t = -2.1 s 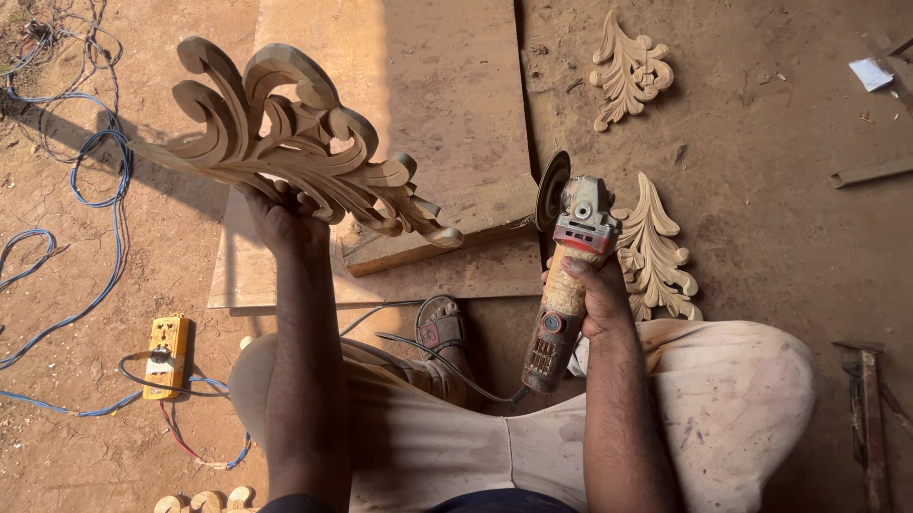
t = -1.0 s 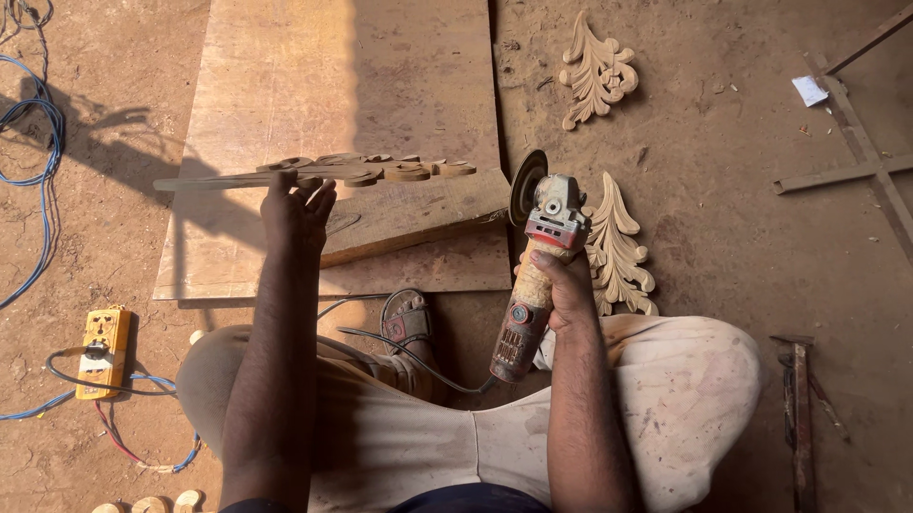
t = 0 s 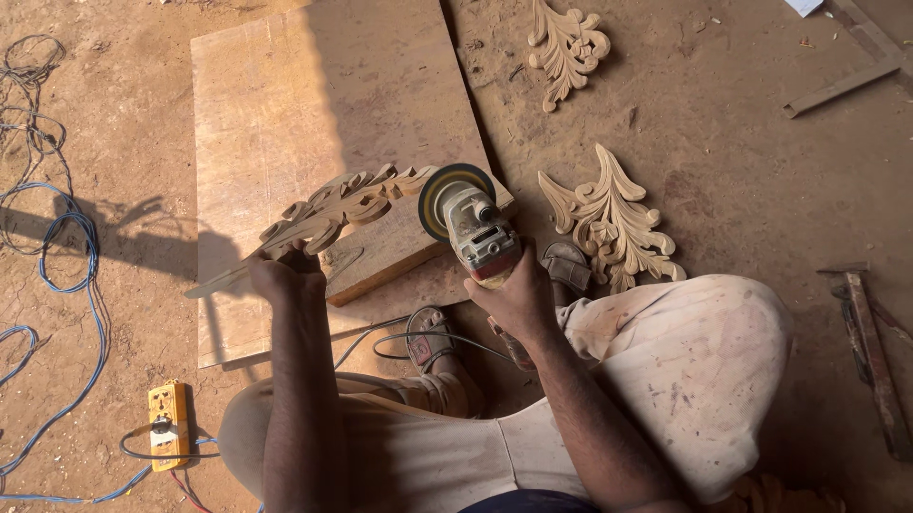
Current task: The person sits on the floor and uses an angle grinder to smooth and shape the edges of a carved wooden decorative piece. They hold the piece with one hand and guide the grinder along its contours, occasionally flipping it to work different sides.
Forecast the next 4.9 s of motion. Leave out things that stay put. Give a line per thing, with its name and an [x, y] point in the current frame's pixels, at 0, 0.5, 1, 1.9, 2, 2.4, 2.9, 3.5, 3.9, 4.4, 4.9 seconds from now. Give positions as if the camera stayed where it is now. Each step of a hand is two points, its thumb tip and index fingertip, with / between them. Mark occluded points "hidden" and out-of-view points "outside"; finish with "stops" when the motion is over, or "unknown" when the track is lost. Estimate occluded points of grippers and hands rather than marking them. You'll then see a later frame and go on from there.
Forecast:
large carved wooden leaf scroll: [325, 218] [333, 213] [333, 214] [309, 203] [295, 201] [358, 224] [359, 245] [330, 280] [335, 267] [324, 267] [349, 290]
corded angle grinder: [488, 249] [511, 256] [488, 242] [534, 253] [536, 252] [537, 256] [530, 266] [533, 262] [535, 261] [540, 256] [542, 254]
left hand: [265, 253]/[280, 232] [269, 251]/[284, 233] [276, 252]/[292, 232] [249, 233]/[270, 243] [259, 231]/[280, 251] [348, 258]/[342, 252] [331, 257]/[340, 251] [255, 278]/[300, 280] [257, 275]/[303, 271] [236, 282]/[286, 266] [255, 269]/[311, 271]
right hand: [469, 283]/[506, 243] [493, 269]/[501, 232] [473, 274]/[514, 244] [526, 249]/[527, 229] [532, 246]/[531, 226] [536, 243]/[526, 234] [534, 248]/[523, 239] [540, 244]/[525, 234] [539, 245]/[527, 232] [543, 240]/[530, 227] [545, 238]/[530, 230]

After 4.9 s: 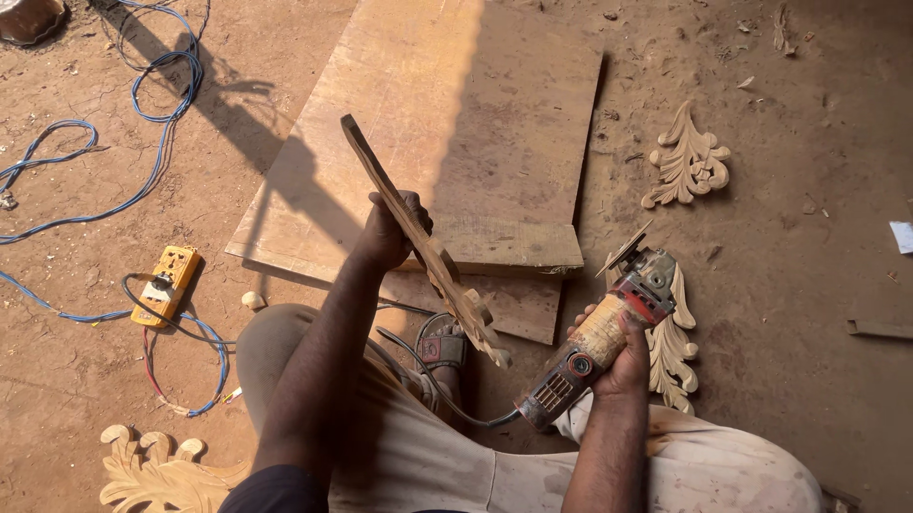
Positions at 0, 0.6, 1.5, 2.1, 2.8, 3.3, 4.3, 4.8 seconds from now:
large carved wooden leaf scroll: [432, 259] [414, 259] [408, 289] [413, 275] [511, 277] [505, 247] [535, 257] [537, 259]
corded angle grinder: [609, 326] [607, 338] [596, 319] [583, 313] [635, 331] [607, 325] [581, 316] [587, 317]
left hand: [372, 196]/[407, 224] [459, 236]/[430, 233] [443, 350]/[470, 317] [456, 315]/[473, 295] [500, 265]/[493, 264] [489, 240]/[488, 225] [506, 260]/[524, 251] [498, 261]/[515, 249]
right hand: [624, 315]/[608, 299] [629, 318]/[610, 309] [610, 304]/[595, 296] [602, 296]/[588, 288] [657, 312]/[643, 304] [619, 306]/[610, 304] [564, 318]/[597, 309] [568, 321]/[597, 301]

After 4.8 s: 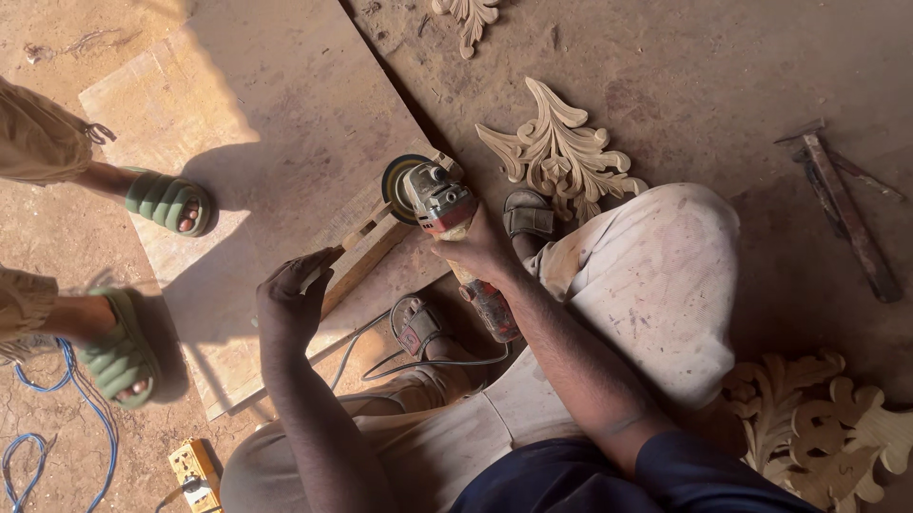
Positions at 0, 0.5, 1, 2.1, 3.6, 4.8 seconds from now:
large carved wooden leaf scroll: [357, 235] [347, 240] [332, 245] [347, 251] [349, 258] [345, 269]
corded angle grinder: [451, 228] [445, 216] [455, 217] [441, 248] [469, 235] [482, 245]
left hand: [329, 270]/[329, 249] [319, 282]/[315, 260] [302, 283]/[301, 262] [332, 256]/[334, 242] [339, 267]/[342, 254] [330, 282]/[330, 268]
right hand: [437, 249]/[449, 205] [437, 243]/[464, 201] [445, 239]/[476, 202] [424, 252]/[430, 239] [457, 248]/[485, 216] [458, 243]/[470, 230]

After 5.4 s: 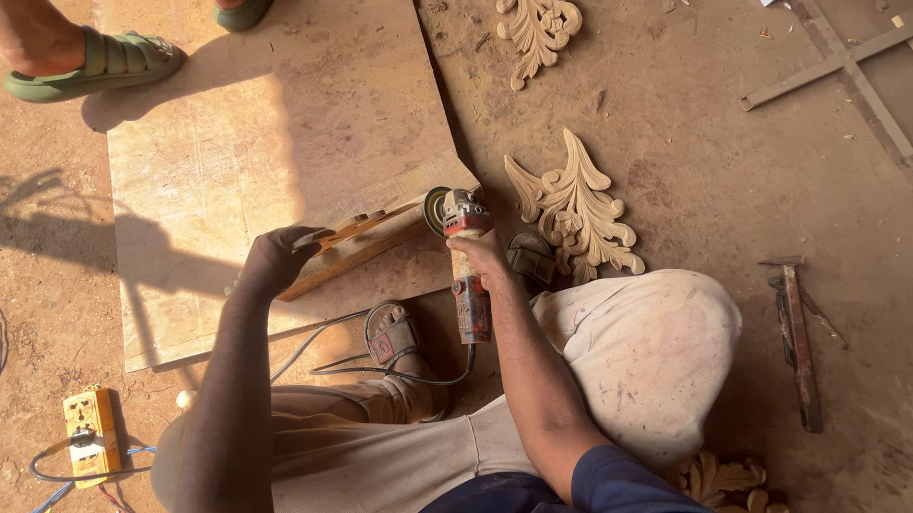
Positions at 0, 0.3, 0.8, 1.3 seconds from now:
corded angle grinder: [465, 249] [467, 250] [480, 252] [503, 217]
left hand: [320, 247]/[324, 232] [319, 254]/[320, 240] [313, 247]/[311, 232] [372, 296]/[378, 273]
right hand: [450, 244]/[457, 235] [452, 240]/[457, 231] [464, 238]/[469, 233] [496, 195]/[498, 190]

